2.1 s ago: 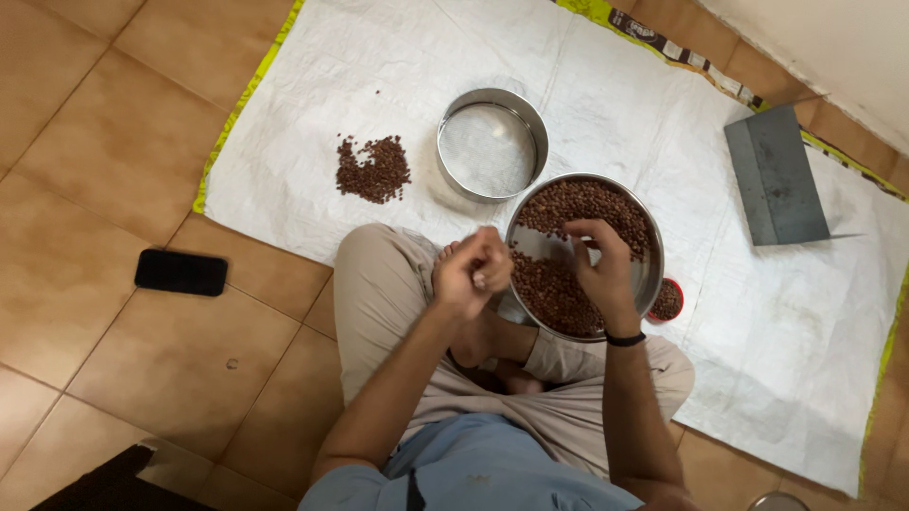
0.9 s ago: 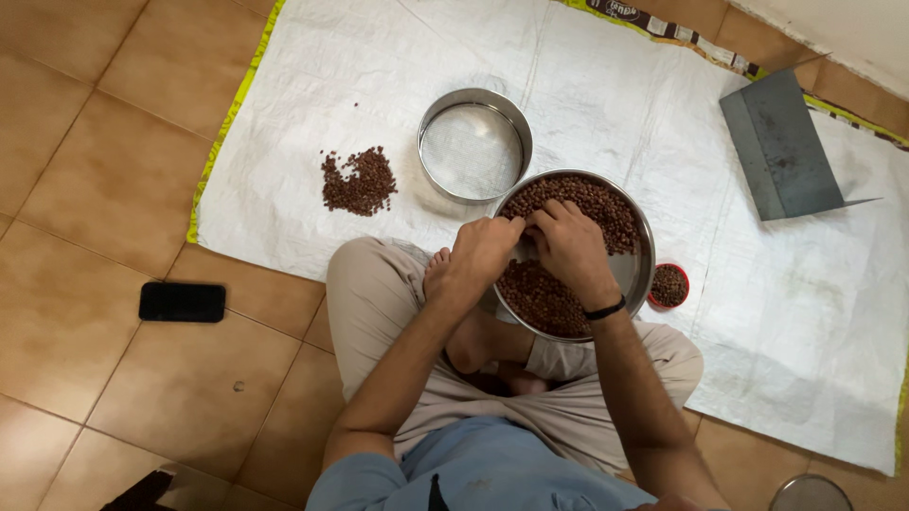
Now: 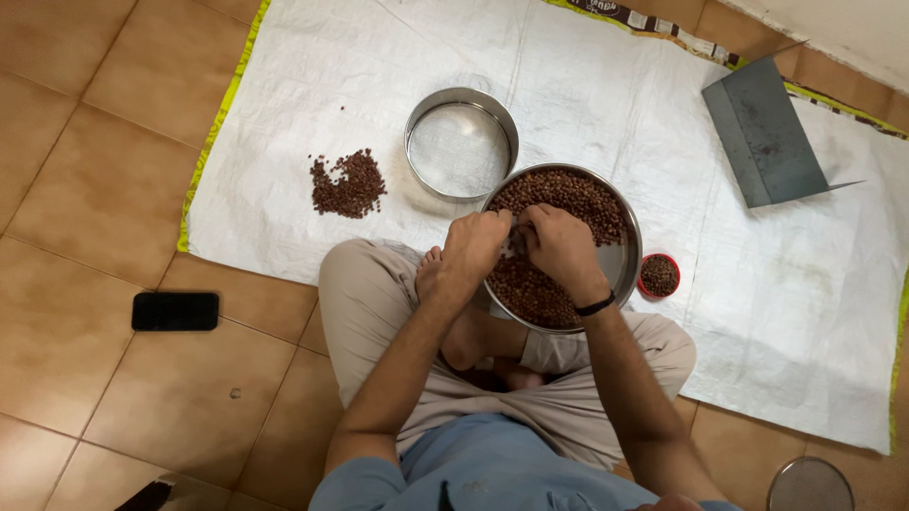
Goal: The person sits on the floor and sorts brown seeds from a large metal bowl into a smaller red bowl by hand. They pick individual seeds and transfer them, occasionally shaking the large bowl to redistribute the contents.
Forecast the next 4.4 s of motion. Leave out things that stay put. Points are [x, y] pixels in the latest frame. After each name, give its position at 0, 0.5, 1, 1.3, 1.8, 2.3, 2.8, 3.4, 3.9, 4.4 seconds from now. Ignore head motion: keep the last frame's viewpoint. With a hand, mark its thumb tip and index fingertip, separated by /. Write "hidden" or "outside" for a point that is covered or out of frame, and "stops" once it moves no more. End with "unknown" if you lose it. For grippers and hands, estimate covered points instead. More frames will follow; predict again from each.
handful of brown seeds: hidden hidden [561, 232] hidden hidden hidden [565, 252] [569, 245] hidden hidden
left hand: [491, 232]/[499, 226] [490, 232]/[497, 225] [486, 194]/[496, 215] [526, 205]/[515, 210] [505, 216]/[512, 214] [488, 200]/[494, 218] [495, 202]/[501, 225] [508, 216]/[507, 227] [500, 236]/[500, 230] [492, 240]/[501, 232]
right hand: [526, 227]/[524, 221] [542, 215]/[536, 214] [558, 208]/[551, 212] [533, 219]/[538, 215] [559, 223]/[557, 221] [535, 247]/[535, 236] [559, 237]/[555, 233] [569, 227]/[558, 225] [565, 238]/[561, 228] [551, 244]/[546, 234]

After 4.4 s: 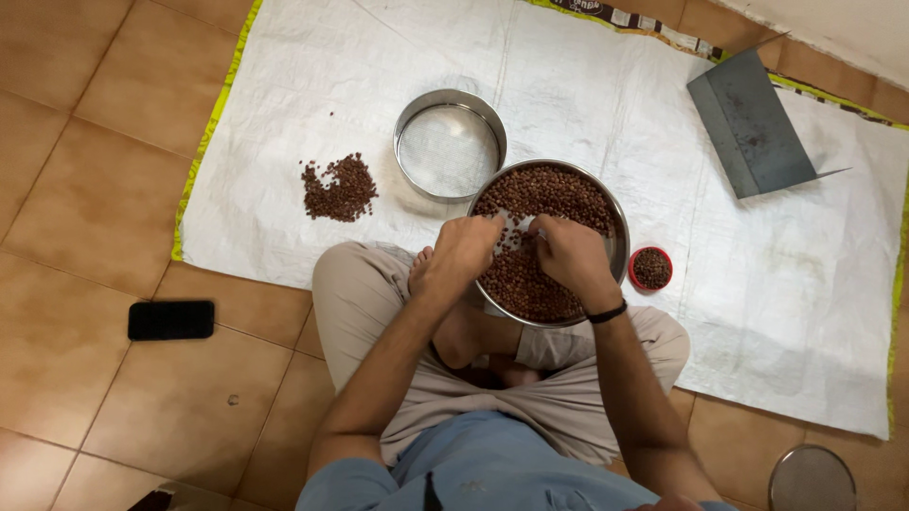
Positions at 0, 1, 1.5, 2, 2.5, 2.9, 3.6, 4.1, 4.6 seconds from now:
handful of brown seeds: hidden hidden hidden hidden hidden [576, 253] hidden hidden [707, 305]
left hand: [482, 237]/[491, 229] [502, 238]/[511, 232] [502, 228]/[499, 223] [507, 229]/[506, 226] [499, 214]/[503, 224] [508, 249]/[520, 282] [559, 301]/[565, 341] [678, 384]/[672, 398] [684, 416]/[674, 428]
right hand: [540, 238]/[535, 229] [544, 238]/[540, 231] [528, 244]/[526, 233] [534, 237]/[533, 231] [532, 236]/[532, 231] [577, 235]/[570, 241] [591, 330]/[594, 321] [633, 350]/[613, 344] [731, 293]/[724, 298]

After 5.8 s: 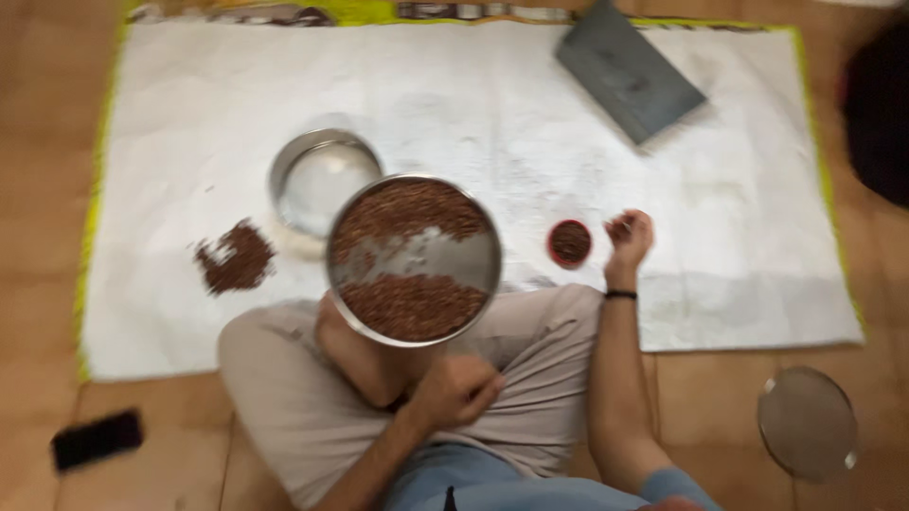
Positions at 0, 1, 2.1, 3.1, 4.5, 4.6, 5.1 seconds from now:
left hand: [497, 381]/[485, 384] [333, 273]/[336, 267] [351, 258]/[359, 252] [324, 223]/[336, 233] [345, 238]/[349, 228] [344, 239]/[352, 229] [355, 245]/[363, 234]
right hand: [647, 210]/[631, 209] [400, 257]/[383, 246] [383, 247]/[377, 240] [366, 246]/[366, 238] [375, 233]/[363, 220] stops

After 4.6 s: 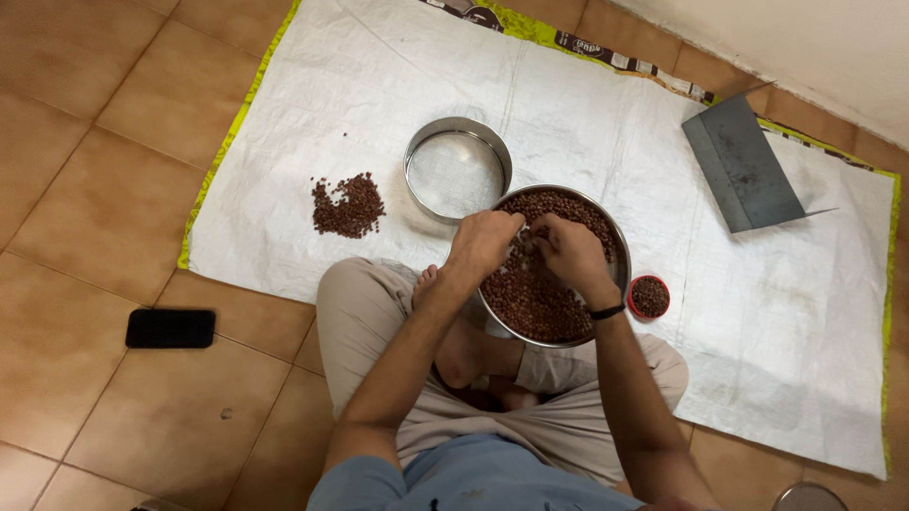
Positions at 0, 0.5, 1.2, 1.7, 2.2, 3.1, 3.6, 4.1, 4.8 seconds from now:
left hand: [501, 234]/[511, 227] [506, 242]/[516, 234] [510, 227]/[516, 220] [516, 226]/[524, 221] [526, 226]/[530, 220] [514, 232]/[522, 230] [513, 235]/[522, 229] [511, 208]/[518, 227] [537, 236]/[544, 231]
right hand: [539, 242]/[534, 226] [531, 240]/[531, 227] [536, 237]/[536, 230] [558, 231]/[551, 224] [579, 252]/[572, 238] [565, 242]/[561, 238] [544, 245]/[543, 239] [559, 230]/[557, 225] [574, 246]/[569, 234]

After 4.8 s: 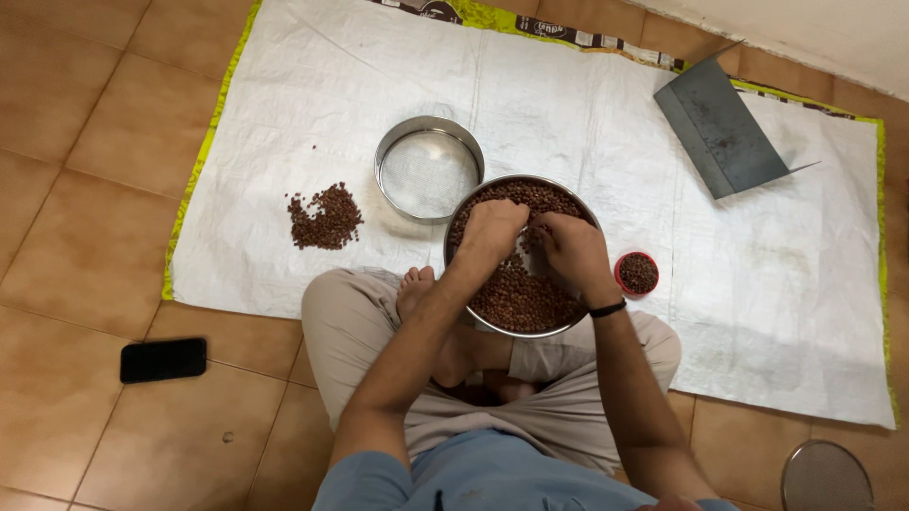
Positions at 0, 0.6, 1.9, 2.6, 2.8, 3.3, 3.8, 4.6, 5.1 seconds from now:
left hand: [508, 225]/[515, 220] [496, 209]/[504, 222] [510, 245]/[518, 242] [509, 212]/[512, 220] [505, 226]/[507, 222] [507, 245]/[514, 239] [514, 229]/[524, 220] [516, 233]/[508, 229] [518, 229]/[515, 220]
right hand: [543, 232]/[536, 222] [565, 219]/[561, 218] [534, 238]/[530, 228] [540, 242]/[541, 238] [529, 250]/[532, 244] [556, 235]/[551, 221] [558, 241]/[553, 220] [573, 226]/[568, 222] [542, 234]/[544, 229]

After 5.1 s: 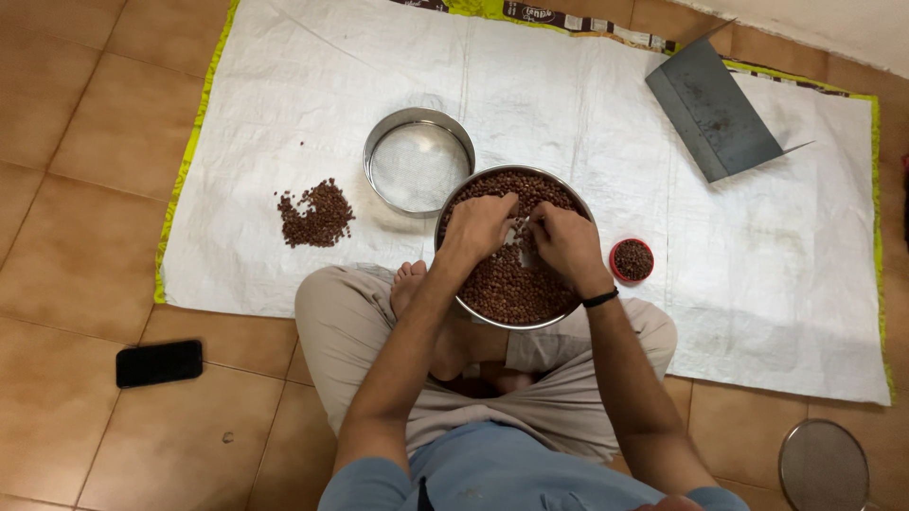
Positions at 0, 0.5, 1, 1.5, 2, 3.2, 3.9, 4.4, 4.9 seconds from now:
left hand: [510, 221]/[507, 212] [498, 220]/[507, 207] [499, 221]/[507, 212] [521, 225]/[527, 223] [522, 210]/[526, 224] [530, 233]/[528, 226] [538, 223]/[541, 215] [547, 234]/[550, 228] [548, 217]/[542, 216]
right hand: [535, 225]/[536, 219] [552, 221]/[548, 214] [548, 227]/[547, 220] [571, 217]/[564, 218] [543, 234]/[545, 228] [585, 246]/[579, 232] [589, 244]/[587, 244] [578, 235]/[573, 225] [562, 239]/[568, 237]

